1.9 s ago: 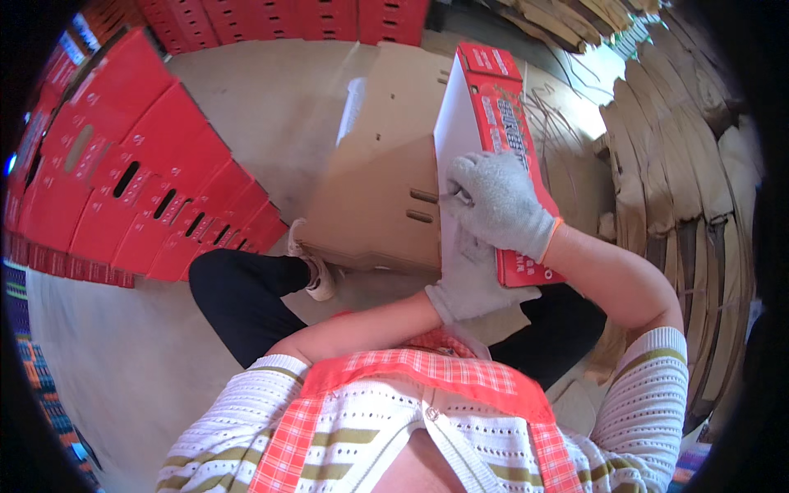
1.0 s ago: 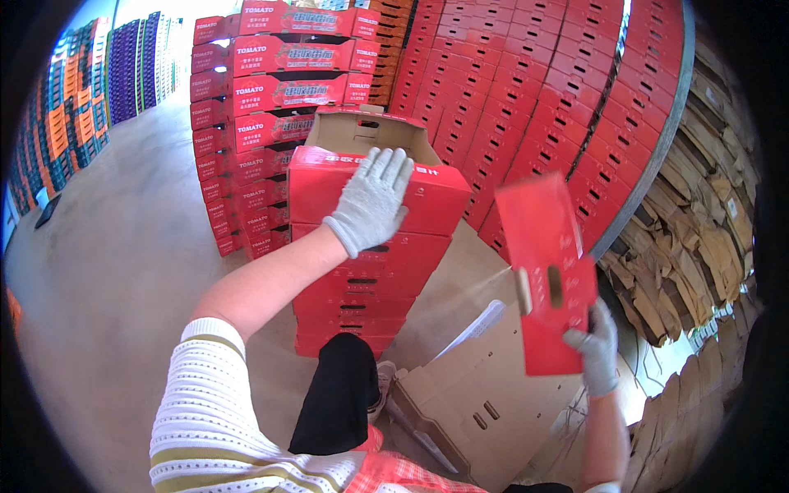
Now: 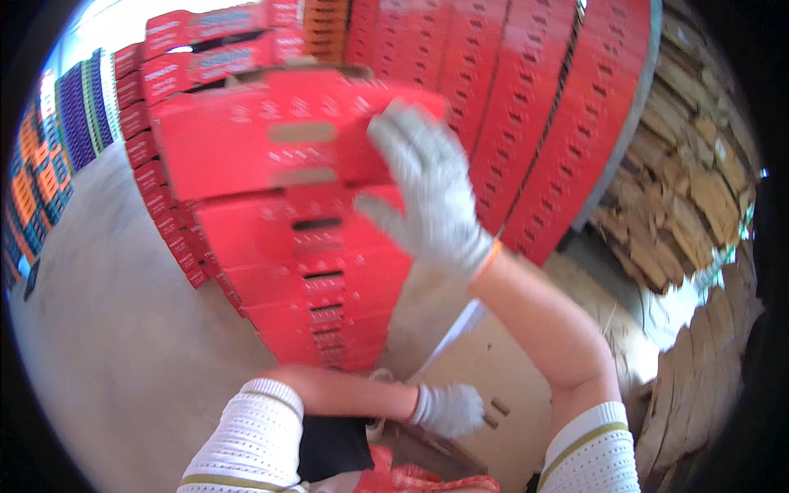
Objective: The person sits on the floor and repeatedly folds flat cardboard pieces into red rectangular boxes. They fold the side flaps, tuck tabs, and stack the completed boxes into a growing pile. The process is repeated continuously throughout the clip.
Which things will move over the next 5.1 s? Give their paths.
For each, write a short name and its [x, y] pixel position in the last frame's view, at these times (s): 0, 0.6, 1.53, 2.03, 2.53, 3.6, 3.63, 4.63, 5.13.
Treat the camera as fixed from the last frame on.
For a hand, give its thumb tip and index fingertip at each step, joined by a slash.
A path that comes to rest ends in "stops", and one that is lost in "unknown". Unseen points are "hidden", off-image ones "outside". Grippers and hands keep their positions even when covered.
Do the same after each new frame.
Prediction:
red cardboard tomato box: [505, 382] [505, 382] [505, 382] [505, 382] [507, 391] [500, 425] [493, 432] [548, 395] [514, 395]
left hand: [457, 432]/[462, 423] [327, 265]/[338, 232] [347, 268]/[348, 233] [443, 364]/[446, 326] [443, 337]/[443, 342] [438, 439]/[427, 430] [429, 458]/[425, 447] [465, 438]/[472, 440] [539, 460]/[562, 398]
right hand: [368, 203]/[383, 130] [307, 139]/[327, 51] [290, 150]/[332, 70] [532, 407]/[546, 402] [565, 427]/[561, 423] [527, 471]/[527, 460] [512, 489]/[512, 477] [588, 431]/[602, 393] [588, 396]/[606, 384]

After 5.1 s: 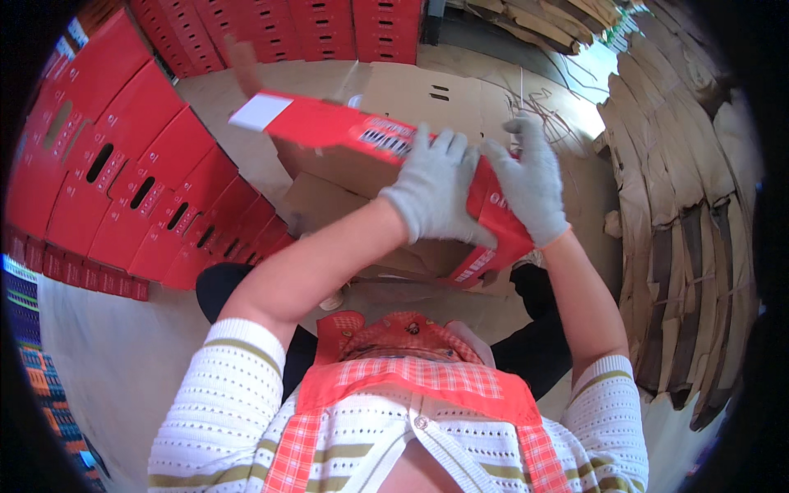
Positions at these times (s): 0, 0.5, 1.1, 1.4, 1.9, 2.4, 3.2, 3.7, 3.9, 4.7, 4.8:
red cardboard tomato box: [388, 179] [385, 181] [420, 172] [401, 166] [465, 149] [453, 145] [439, 203] [435, 218] [413, 252] [449, 151] [442, 147]
left hand: [484, 245]/[464, 159] [491, 243]/[468, 173] [356, 329]/[354, 239] [405, 289]/[415, 208] [520, 274]/[470, 172] [500, 275]/[442, 180] [353, 172]/[381, 169] [382, 253]/[388, 232] [340, 378]/[380, 347] [404, 233]/[411, 230] [443, 254]/[449, 255]
right hand: [495, 143]/[513, 122] [495, 149]/[508, 152] [493, 147]/[494, 125] [463, 233]/[462, 240] [492, 214]/[504, 196] [433, 107]/[440, 92] [496, 256]/[488, 246] [496, 240]/[505, 231] [479, 364]/[462, 339] [528, 175]/[515, 137] [505, 187]/[494, 123]

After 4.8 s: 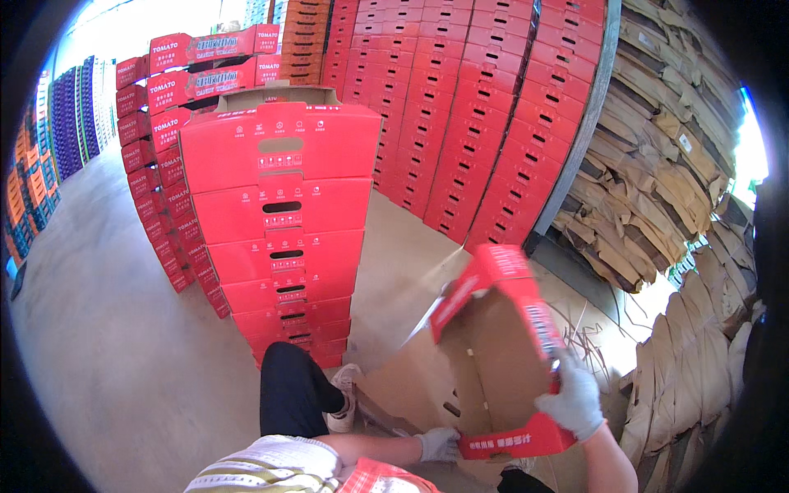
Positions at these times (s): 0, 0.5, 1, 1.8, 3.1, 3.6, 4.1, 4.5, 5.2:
red cardboard tomato box: [503, 357] [455, 375] [456, 374] [468, 364] [528, 381] [468, 365] [452, 349] [401, 60] [303, 71]
left hand: [456, 435]/[460, 438] [504, 430]/[510, 361] [506, 433]/[520, 367] [443, 445]/[480, 393] [523, 480]/[527, 415] [408, 415]/[417, 368] [336, 212]/[331, 140] [339, 133]/[327, 113] [401, 395]/[435, 379]
right hand: [536, 402]/[550, 356] [541, 368]/[559, 354] [531, 363]/[536, 369] [478, 436]/[478, 433] [514, 417]/[506, 407] [462, 425]/[483, 389] [449, 401]/[467, 372] [444, 70]/[439, 32] [312, 59]/[342, 46]

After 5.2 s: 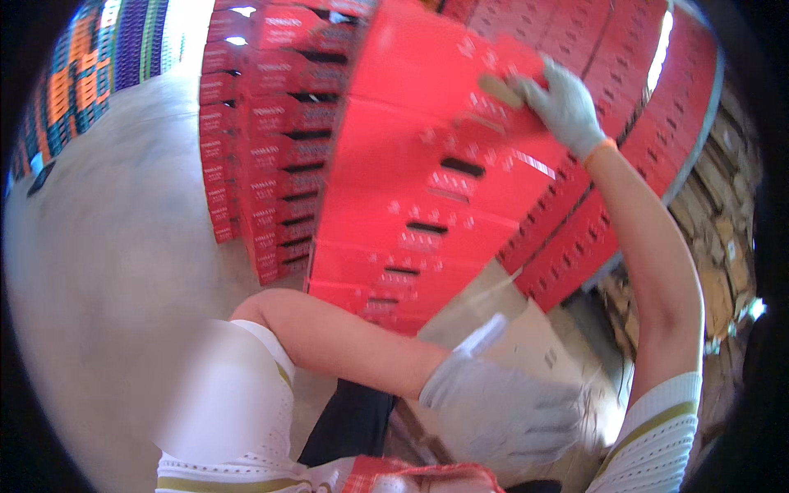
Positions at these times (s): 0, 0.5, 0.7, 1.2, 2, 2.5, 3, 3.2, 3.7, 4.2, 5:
red cardboard tomato box: [450, 68] [379, 29] hidden hidden hidden hidden hidden hidden hidden hidden hidden
red cardboard tomato box: [524, 351] [524, 351] [581, 389] [576, 410] [561, 422] [507, 446] [585, 437] [598, 441] [565, 436] [552, 426] [543, 438]
left hand: [511, 445]/[550, 437] [442, 387]/[452, 359] [463, 361]/[452, 336] [451, 355]/[447, 361] [420, 402]/[433, 403] [407, 492]/[404, 481] [448, 408]/[449, 388] [446, 411]/[449, 392] [451, 476]/[443, 473] [524, 471]/[545, 426] [557, 427]/[564, 396]
right hand: [508, 79]/[530, 74] [486, 424]/[499, 416] [526, 462]/[533, 462] [535, 462]/[525, 462] [504, 484]/[502, 477] outside [501, 466]/[519, 456] [528, 465]/[527, 457] [540, 433]/[562, 411] [576, 440]/[582, 436] [522, 444]/[543, 412]

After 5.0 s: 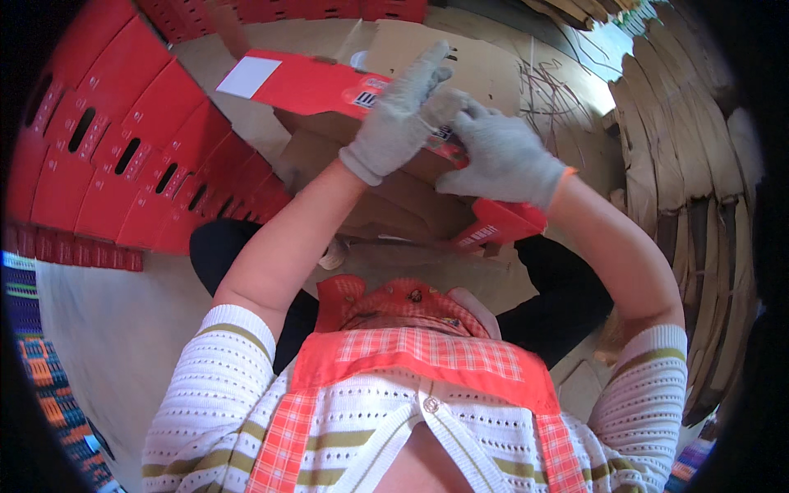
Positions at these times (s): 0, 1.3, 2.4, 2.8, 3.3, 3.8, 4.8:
red cardboard tomato box: [388, 154] [457, 112] [450, 162] [460, 167] [419, 199] [427, 163] [385, 147]
left hand: [461, 113]/[445, 67] [515, 238]/[465, 133] [333, 117]/[356, 87] [390, 133]/[396, 130] [355, 323]/[385, 281] [347, 188]/[347, 169] [493, 203]/[458, 115]
right hand: [451, 165]/[446, 107] [477, 154]/[487, 142] [524, 181]/[520, 174] [480, 229]/[484, 205] [490, 295]/[482, 279] [487, 206]/[499, 178] [519, 93]/[535, 74]

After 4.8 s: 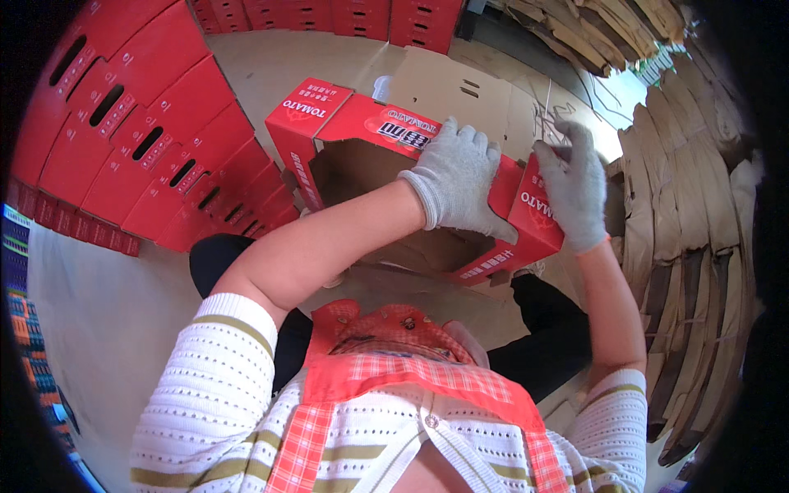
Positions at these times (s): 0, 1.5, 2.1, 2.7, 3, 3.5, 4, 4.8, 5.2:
red cardboard tomato box: [407, 179] [509, 168] [497, 165] [406, 142] [381, 146] hidden hidden hidden hidden
left hand: [502, 245]/[479, 157] [510, 285]/[542, 219] [538, 292]/[507, 189] [351, 230]/[341, 177] unknown
right hand: [540, 144]/[557, 127] [566, 189]/[556, 184] [505, 199]/[513, 195] [422, 262]/[431, 193] [403, 219]/[410, 173] unknown

